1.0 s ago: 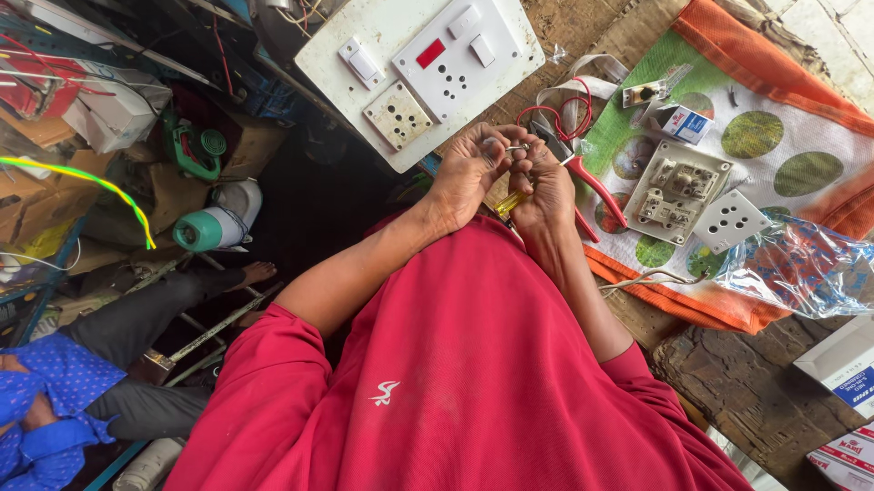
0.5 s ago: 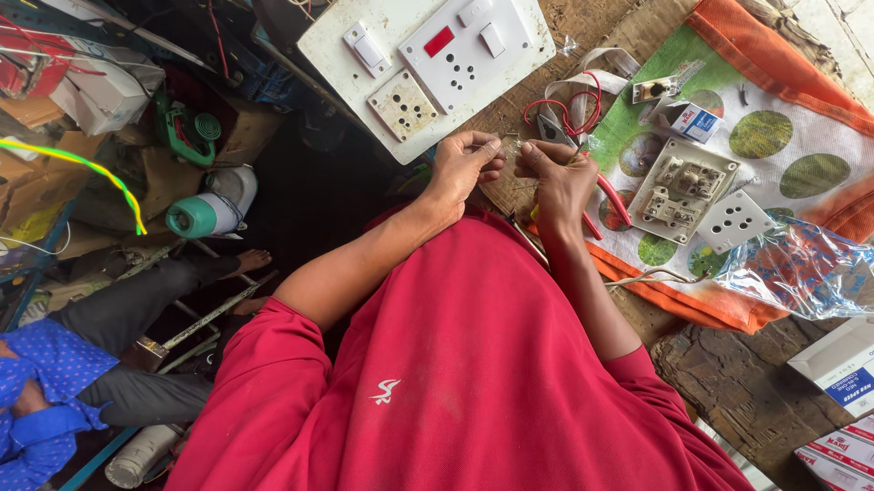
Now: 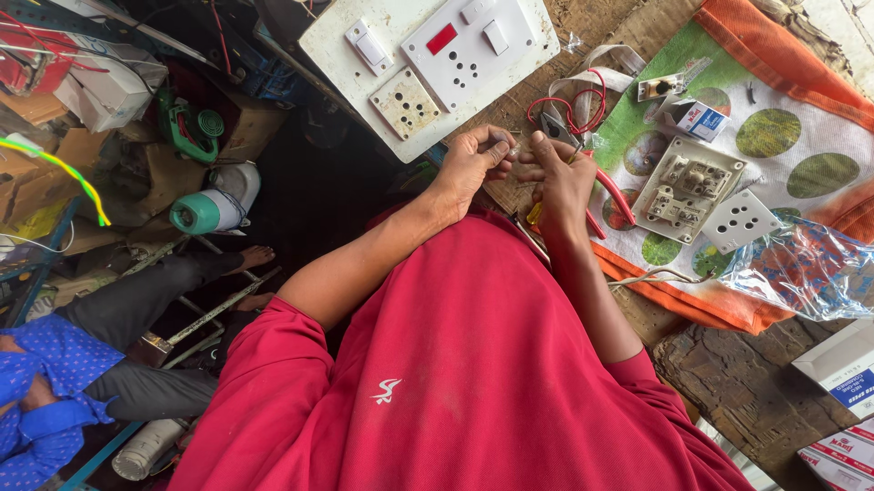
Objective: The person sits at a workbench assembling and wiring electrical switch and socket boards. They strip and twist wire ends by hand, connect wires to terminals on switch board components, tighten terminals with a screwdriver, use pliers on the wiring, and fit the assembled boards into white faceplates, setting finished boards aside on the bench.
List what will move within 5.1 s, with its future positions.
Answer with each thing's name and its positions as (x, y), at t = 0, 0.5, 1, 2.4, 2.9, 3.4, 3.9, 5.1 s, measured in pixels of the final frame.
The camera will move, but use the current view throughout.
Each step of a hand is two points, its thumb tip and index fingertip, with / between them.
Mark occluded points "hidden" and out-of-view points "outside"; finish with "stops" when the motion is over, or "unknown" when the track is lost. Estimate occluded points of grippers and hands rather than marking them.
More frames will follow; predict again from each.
yellow-handled screwdriver: (535, 213) (532, 207) (537, 206) (552, 205) (546, 206) stops
small clear plastic wrapper: (518, 140) (520, 144) (529, 149) (537, 139) (537, 142) (557, 143) hidden hidden
left hand: (511, 137)/(517, 142) (508, 136)/(513, 143) (525, 137)/(531, 137) (520, 128)/(522, 130) (530, 133)/(531, 131) (524, 135)/(523, 133) (520, 143)/(517, 136) (523, 145)/(518, 136)
right hand: (536, 138)/(530, 142) (536, 140)/(535, 141) (541, 140)/(536, 145) (550, 141)/(549, 141) (542, 141)/(536, 144) (599, 134)/(600, 125) (527, 139)/(524, 153) (535, 140)/(530, 149)

